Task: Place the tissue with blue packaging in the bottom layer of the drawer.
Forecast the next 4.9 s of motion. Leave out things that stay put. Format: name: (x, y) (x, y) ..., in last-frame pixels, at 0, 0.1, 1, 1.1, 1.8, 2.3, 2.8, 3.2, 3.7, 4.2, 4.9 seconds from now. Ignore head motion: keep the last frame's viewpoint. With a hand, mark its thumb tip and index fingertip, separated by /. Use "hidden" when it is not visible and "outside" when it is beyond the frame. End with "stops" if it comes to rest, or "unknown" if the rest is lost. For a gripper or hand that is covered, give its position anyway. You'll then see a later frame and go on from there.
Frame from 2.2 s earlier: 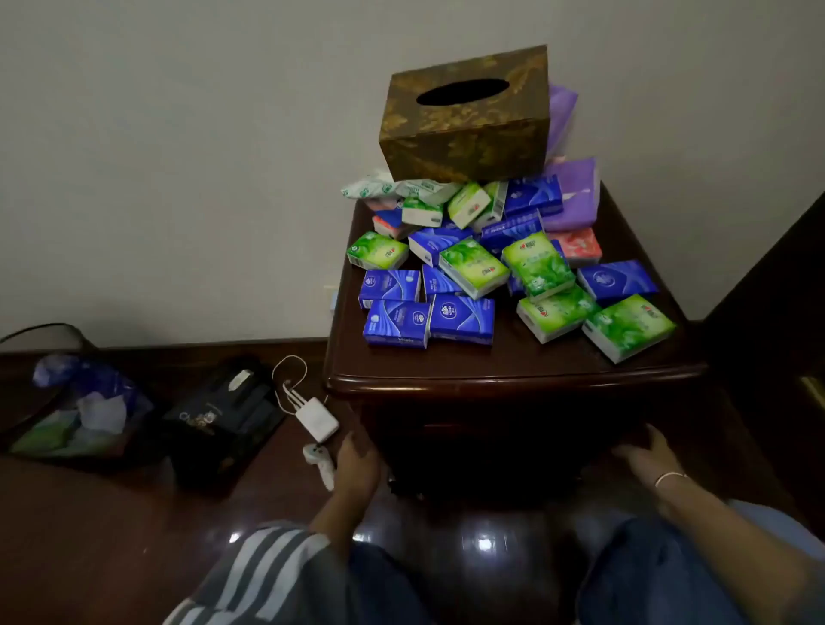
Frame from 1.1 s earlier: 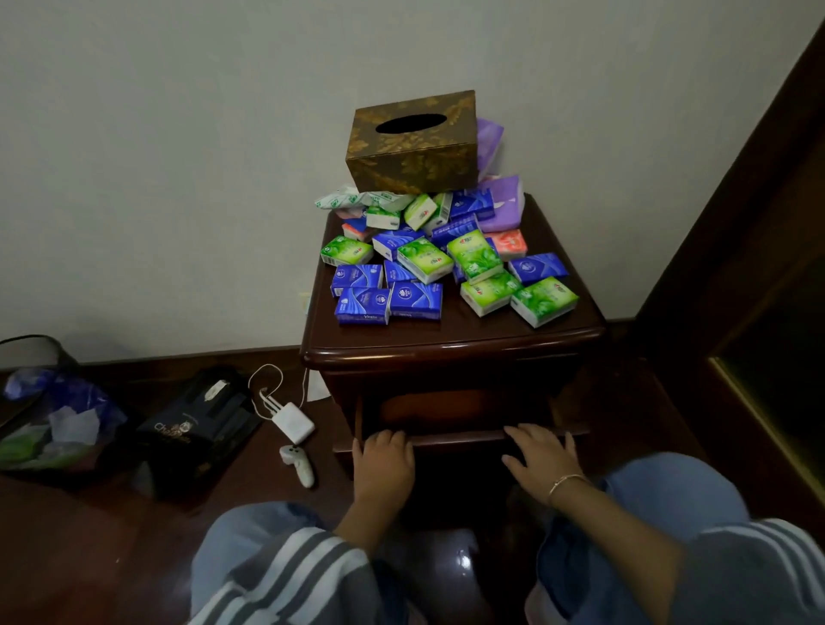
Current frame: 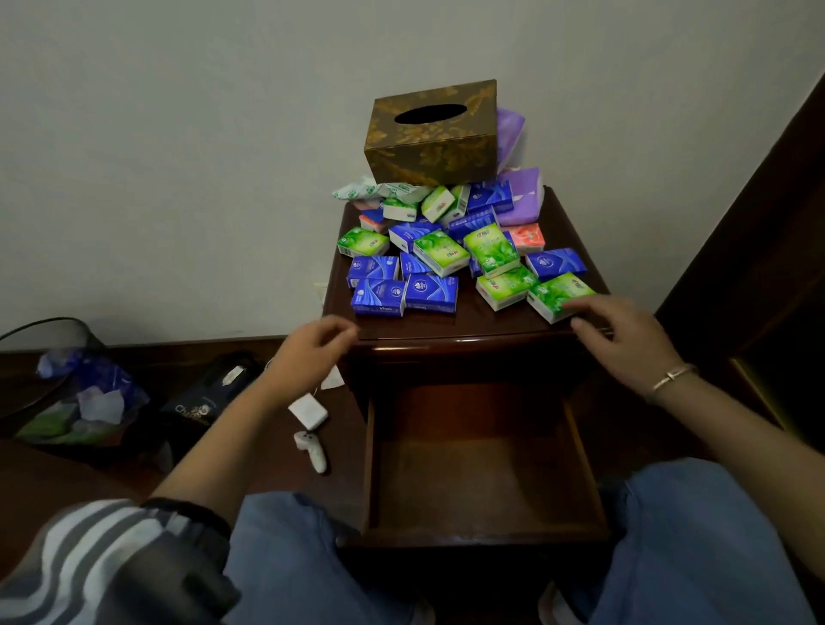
pair of blue tissue packs: (376, 286) (376, 286) (379, 293) (379, 294) (379, 302) (362, 289) (395, 302) (391, 317) (346, 288) (334, 294) (334, 295)
blue tissue pack: (432, 292) (432, 292) (432, 292) (432, 292) (432, 292) (432, 292) (432, 292) (432, 292) (415, 290) (451, 293) (440, 315)
blue tissue pack: (414, 264) (414, 264) (414, 264) (414, 264) (414, 264) (414, 264) (414, 264) (414, 264) (414, 264) (396, 285) (406, 293)
green tissue pack: (441, 253) (441, 253) (441, 253) (441, 253) (441, 253) (441, 253) (441, 253) (441, 253) (441, 253) (441, 253) (424, 258)
left hand: (354, 331)/(362, 335) (360, 290)/(355, 275) (399, 308)/(362, 281) (401, 310)/(361, 283) (407, 311)/(348, 293) (379, 273)/(364, 291) (351, 263)/(406, 291) (399, 310)/(412, 317) (348, 279)/(355, 287) (333, 286)/(347, 288) (333, 287)/(343, 291)
right hand: (575, 324)/(565, 308) (549, 295)/(547, 267) (458, 317)/(465, 292) (461, 316)/(463, 293) (451, 315)/(449, 287) (425, 294)/(427, 276) (433, 283)/(432, 272) (397, 289)/(395, 287) (403, 301)/(410, 268) (400, 323)/(388, 298) (427, 286)/(430, 265)

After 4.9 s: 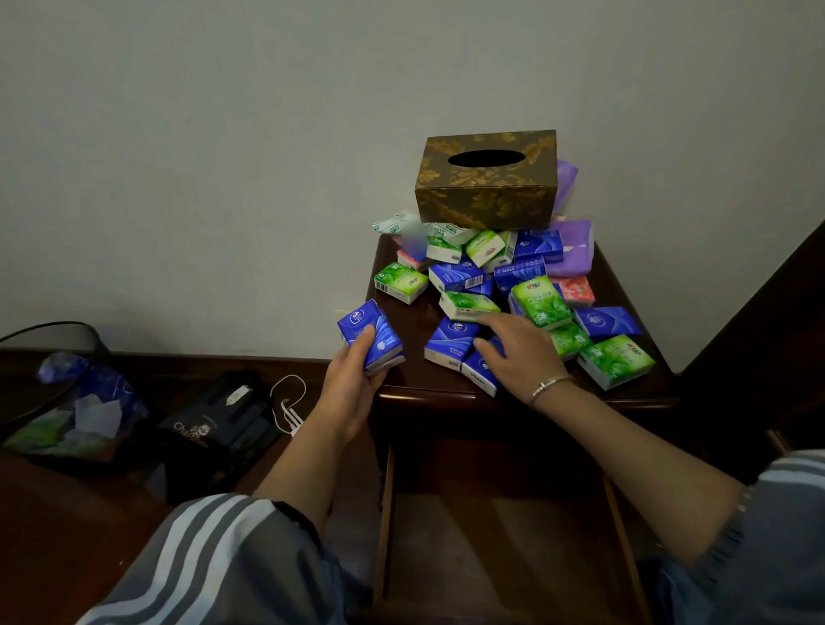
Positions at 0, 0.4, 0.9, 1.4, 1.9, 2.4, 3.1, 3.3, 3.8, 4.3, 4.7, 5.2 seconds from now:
pair of blue tissue packs: (371, 338) (371, 336) (369, 336) (367, 336) (365, 337) (376, 346) (434, 532) (456, 532) (447, 564) (437, 568) (405, 568) (405, 568)
blue tissue pack: (483, 369) (482, 360) (504, 351) (483, 374) (428, 337) (437, 340) (549, 529) (544, 532) (515, 542) (509, 563) (443, 573) (444, 573)
blue tissue pack: (450, 343) (450, 343) (429, 356) (423, 361) (423, 361) (422, 374) (547, 563) (543, 567) hidden hidden hidden hidden
left hand: (374, 331)/(380, 333) (373, 331)/(381, 333) (372, 330)/(381, 332) (366, 332)/(378, 333) (362, 330)/(375, 331) (374, 334)/(397, 338) (447, 533)/(438, 524) (465, 534)/(444, 514) (450, 553)/(459, 503) (435, 521)/(444, 498) (389, 505)/(390, 485) (387, 508)/(394, 486)
right hand: (474, 338)/(476, 315) (450, 368)/(488, 323) (429, 392)/(418, 347) (497, 379)/(460, 346) (404, 334)/(447, 318) (413, 327)/(441, 327) (533, 516)/(528, 516) (530, 519)/(537, 513) (503, 525)/(517, 517) (498, 551)/(516, 539) (440, 573)/(449, 561) (434, 528)/(436, 545)

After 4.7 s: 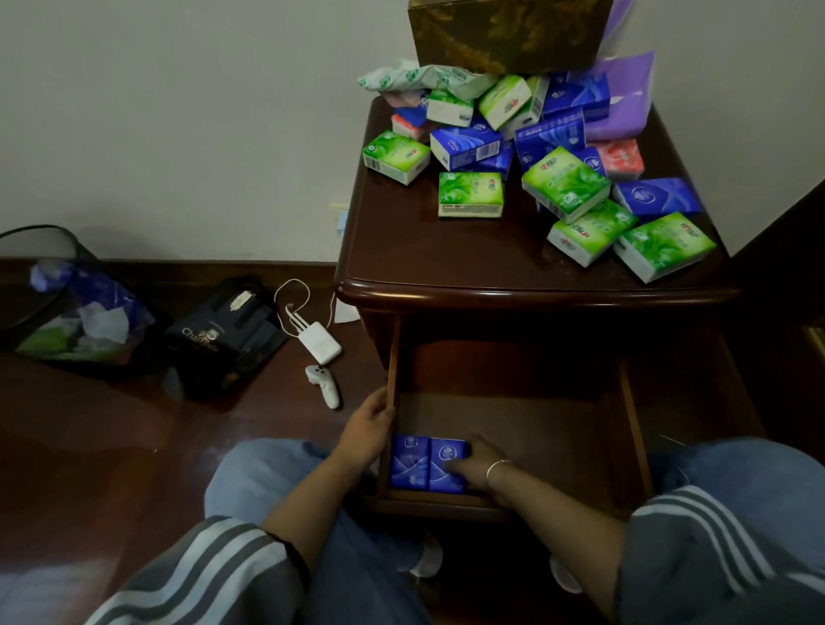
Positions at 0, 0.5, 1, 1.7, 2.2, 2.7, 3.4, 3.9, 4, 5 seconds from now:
blue tissue pack: (465, 144) (465, 144) (465, 144) (465, 144) (465, 146) (437, 155) (411, 223) (406, 215) (405, 212) (461, 248)
blue tissue pack: (656, 197) (656, 197) (656, 197) (656, 197) (656, 197) (656, 197) (651, 198) (643, 199) (651, 194) (460, 231)
left hand: (392, 406)/(393, 387) (390, 408)/(397, 387) (387, 395)/(390, 379) (424, 209)/(417, 187) (477, 155)/(428, 133) (452, 155)/(400, 154) (424, 242)/(375, 208) (430, 238)/(380, 206) (438, 230)/(380, 200) (468, 211)/(479, 209)
right hand: (445, 465)/(454, 454) (439, 425)/(441, 440) (502, 384)/(486, 383) (666, 221)/(676, 199) (675, 227)/(676, 201) (677, 222)/(679, 198) (670, 184)/(689, 145) (627, 203)/(668, 187) (636, 196)/(669, 179) (533, 204)/(511, 233)

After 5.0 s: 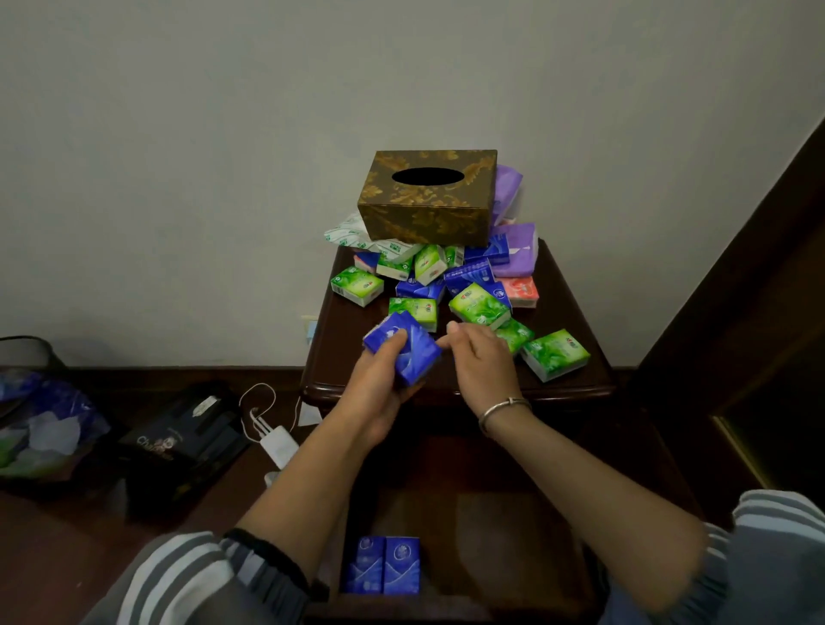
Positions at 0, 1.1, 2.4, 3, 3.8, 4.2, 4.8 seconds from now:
blue tissue pack: (402, 358) (329, 349) (331, 349) (338, 352) (427, 547) hidden hidden
blue tissue pack: (402, 345) (330, 339) (332, 339) (339, 344) (432, 533) (464, 568) (440, 574)
pair of blue tissue packs: (477, 281) (477, 281) (474, 301) (461, 283) (514, 512) (519, 505) (514, 518)
green tissue pack: (480, 307) (411, 313) stops
left hand: (405, 332)/(415, 329) (333, 330)/(326, 325) (334, 330)/(325, 326) (346, 331)/(332, 329) (440, 527)/(420, 500) (471, 564)/(455, 531) (447, 563)/(448, 527)
right hand: (450, 328)/(437, 347) (407, 337)/(424, 304) (480, 325)/(467, 275) (434, 277)/(464, 253) (493, 493)/(516, 489) (502, 483)/(521, 482) (497, 497)/(513, 492)

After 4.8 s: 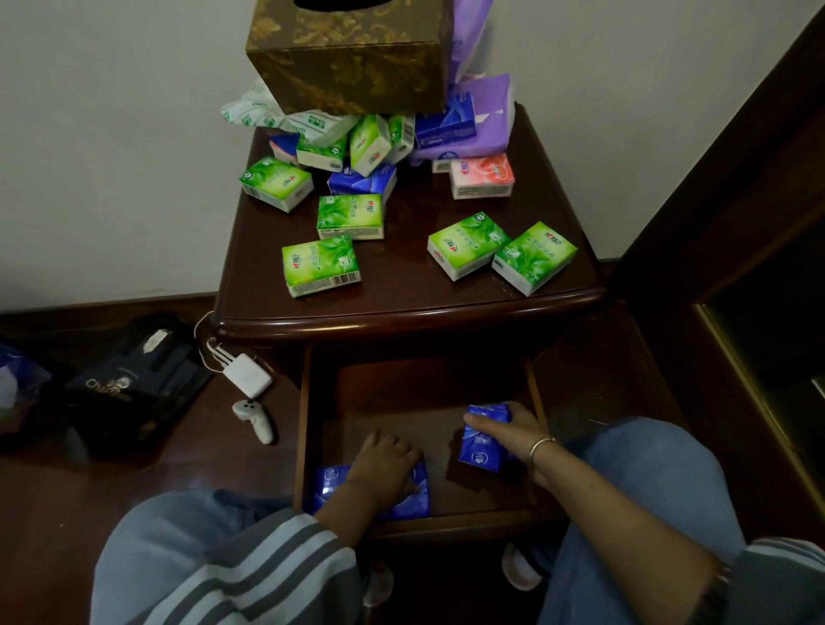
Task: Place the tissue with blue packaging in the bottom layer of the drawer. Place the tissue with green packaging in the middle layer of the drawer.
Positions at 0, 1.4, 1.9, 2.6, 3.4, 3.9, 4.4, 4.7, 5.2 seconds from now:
pair of blue tissue packs: (486, 437) (447, 482) stops
green tissue pack: (321, 265) (321, 265) (321, 265) (321, 265) (330, 222) (350, 241) (318, 250) stops
green tissue pack: (351, 215) (351, 215) (351, 215) (351, 215) (351, 215) (342, 273) (289, 236) stops
green tissue pack: (468, 245) (468, 245) (468, 245) (468, 245) (468, 245) (468, 245) (468, 245) (468, 245) (452, 256)
green tissue pack: (534, 258) (534, 258) (534, 258) (534, 258) (515, 259) (516, 260) (528, 255) (526, 223) (468, 227)
left hand: (419, 481)/(420, 444) (316, 446)/(297, 414) (318, 445)/(298, 414) (284, 283)/(281, 258) (340, 236)/(316, 211) (360, 257)/(326, 215) (332, 258)/(295, 237) stops
right hand: (467, 417)/(486, 407) (448, 480)/(447, 449) (442, 440)/(446, 438) (549, 253)/(557, 211) (498, 251)/(518, 224) (502, 252)/(518, 225) (500, 263)/(547, 216) (498, 217)/(547, 185) (448, 212)/(471, 191)

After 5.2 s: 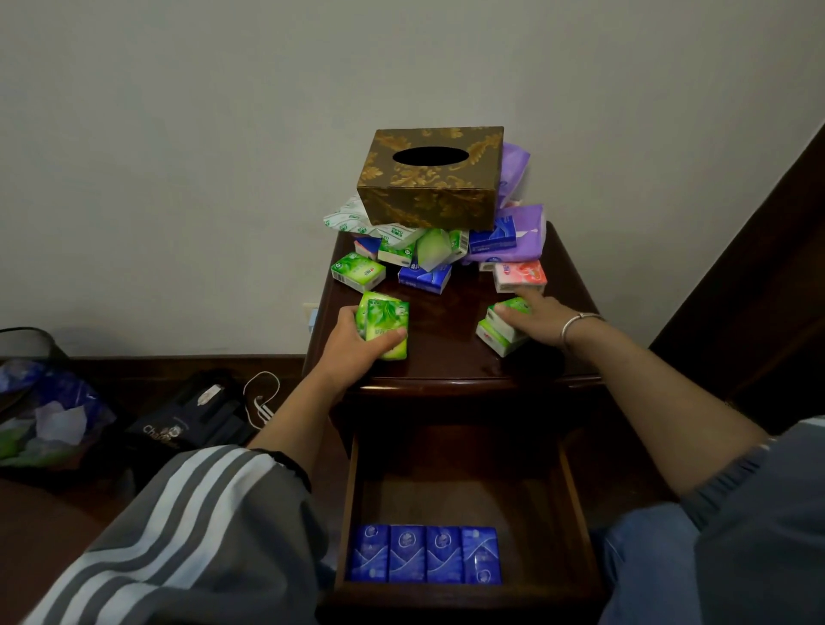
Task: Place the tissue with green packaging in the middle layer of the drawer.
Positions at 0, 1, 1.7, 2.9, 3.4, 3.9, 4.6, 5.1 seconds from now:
green tissue pack: (385, 323) (270, 381) (279, 467) (376, 506) (413, 495) stops
green tissue pack: (366, 312) (296, 376) (301, 464) hidden hidden hidden hidden hidden
green tissue pack: (511, 316) (499, 354) (384, 491) hidden (375, 497) stops
left hand: (403, 327)/(370, 310) (285, 380)/(292, 371) (287, 458)/(290, 451) (393, 512)/(379, 475) (365, 509)/(364, 500) (365, 508)/(362, 494) (364, 512)/(360, 496) (322, 354)/(324, 353)
right hand: (495, 303)/(512, 288) (487, 366)/(505, 326) (378, 501)/(386, 468) (376, 485)/(374, 478) (412, 484)/(414, 475) (415, 468)/(412, 486) (446, 456)/(433, 470) (580, 323)/(576, 310)

